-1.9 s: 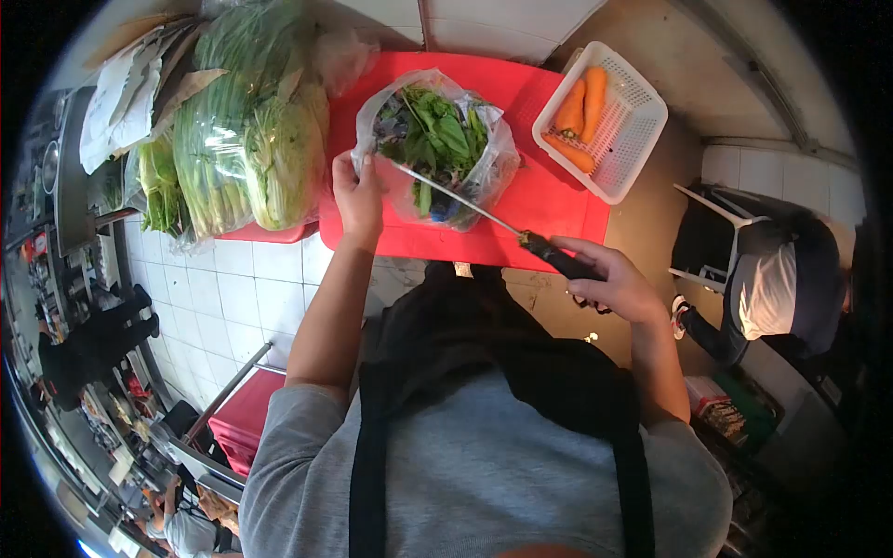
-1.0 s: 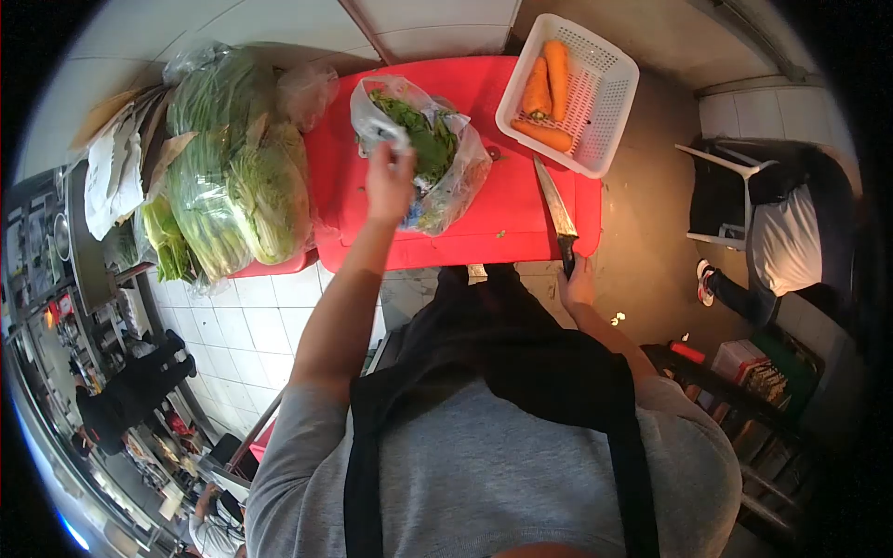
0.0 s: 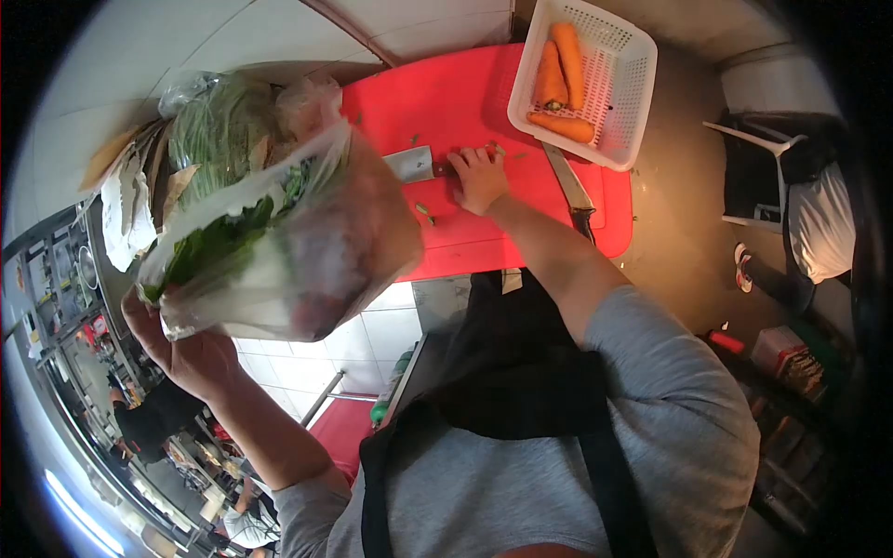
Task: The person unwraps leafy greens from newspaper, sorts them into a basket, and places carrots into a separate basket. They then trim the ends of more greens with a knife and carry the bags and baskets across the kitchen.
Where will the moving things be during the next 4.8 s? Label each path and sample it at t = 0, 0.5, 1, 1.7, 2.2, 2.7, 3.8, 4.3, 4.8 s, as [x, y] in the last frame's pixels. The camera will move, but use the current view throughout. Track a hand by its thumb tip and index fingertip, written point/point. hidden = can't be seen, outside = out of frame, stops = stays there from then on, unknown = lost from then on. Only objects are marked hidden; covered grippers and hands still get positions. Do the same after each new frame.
clear plastic bag of leafy scraps: [286, 244] [268, 273] [284, 264] [274, 281] [261, 286] [267, 280] [285, 354] [321, 374] [376, 359]
black-handled chef's knife: [571, 188] [571, 188] [535, 225] [402, 98] [404, 98] [404, 108] stops
cleaver with reddish handle: [421, 166] [529, 197] [531, 202] [425, 79] [435, 79] stops
left hand: [164, 305]/[136, 286] [163, 319]/[146, 313] [191, 324]/[181, 321] [208, 346]/[198, 344] [208, 342]/[200, 343] [209, 345]/[200, 339] [211, 427]/[207, 417] [291, 423]/[279, 419] [353, 402]/[344, 400]
right hand: [457, 183]/[455, 157] [557, 251]/[573, 226] [558, 272]/[575, 257] [455, 121]/[457, 88] [462, 112]/[453, 95] [375, 182]/[367, 168] [356, 154]/[350, 128] [462, 195]/[455, 168] [407, 235]/[387, 221]

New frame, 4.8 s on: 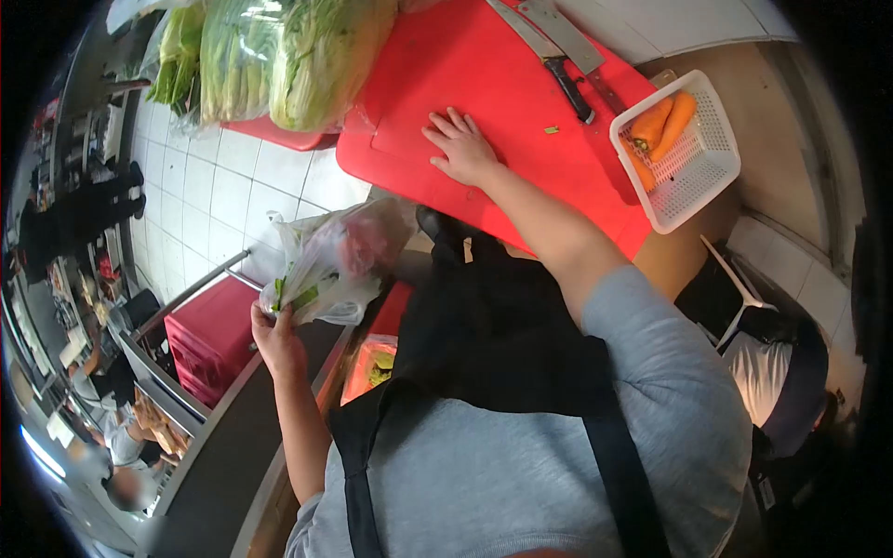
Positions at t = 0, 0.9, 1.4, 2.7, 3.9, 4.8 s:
clear plastic bag of leafy scraps: [339, 262] [394, 199] [378, 189] [376, 180] [545, 412] [574, 511]
left hand: [289, 303]/[278, 295] [293, 260]/[289, 251] [256, 276]/[245, 253] [286, 255]/[289, 174] [394, 316]/[384, 273] [563, 286]/[578, 274]
right hand: [443, 151]/[434, 126] [536, 90]/[537, 73] [414, 167]/[386, 159] [395, 171]/[384, 165] [631, 424]/[620, 408] [570, 521]/[570, 521]

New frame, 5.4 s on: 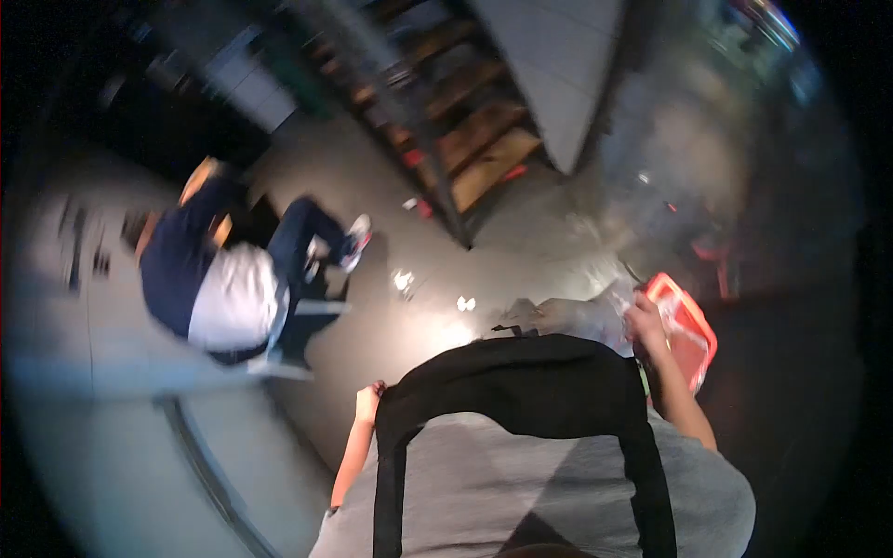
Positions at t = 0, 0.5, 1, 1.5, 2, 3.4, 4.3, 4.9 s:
clear plastic bag of leafy scraps: [579, 318] [641, 259] [688, 147] [741, 132] [772, 123] outside outside hidden
clear plastic door curtain panel: [649, 126] [649, 126] [726, 16] outside hidden hidden hidden [588, 202]
clear plastic door curtain panel: [746, 174] [746, 174] [787, 143] [817, 196] hidden hidden hidden [745, 194]
left hand: [387, 392]/[384, 392] [561, 181]/[567, 174] [744, 71]/[754, 81] [720, 16]/[709, 1] outside [622, 47]/[614, 45] [683, 64]/[682, 68] [735, 111]/[738, 112]
right hand: [625, 308]/[625, 308] [687, 249]/[683, 256] [725, 101]/[722, 109] [778, 116]/[776, 117] [791, 105]/[789, 108] outside [656, 4]/[652, 8] [631, 44]/[628, 44]

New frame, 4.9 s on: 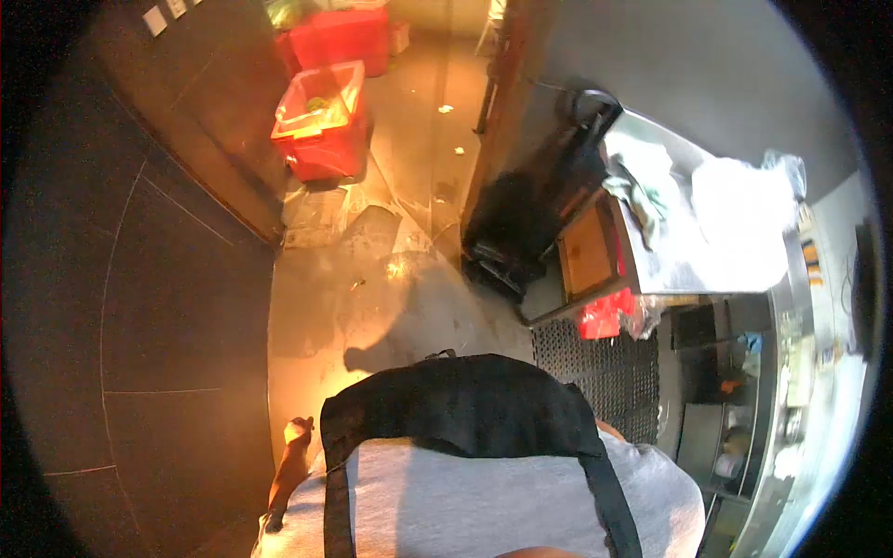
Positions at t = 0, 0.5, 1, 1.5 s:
clear plastic door curtain panel: [440, 126] [440, 126] [481, 82] [584, 80]
clear plastic door curtain panel: [307, 119] [307, 119] [328, 42] [293, 28]
left hand: [314, 419]/[309, 426] [352, 232]/[346, 239] [368, 22]/[381, 15] outside
right hand: [548, 411]/[551, 409] [478, 218]/[486, 228] [394, 57]/[391, 61] outside

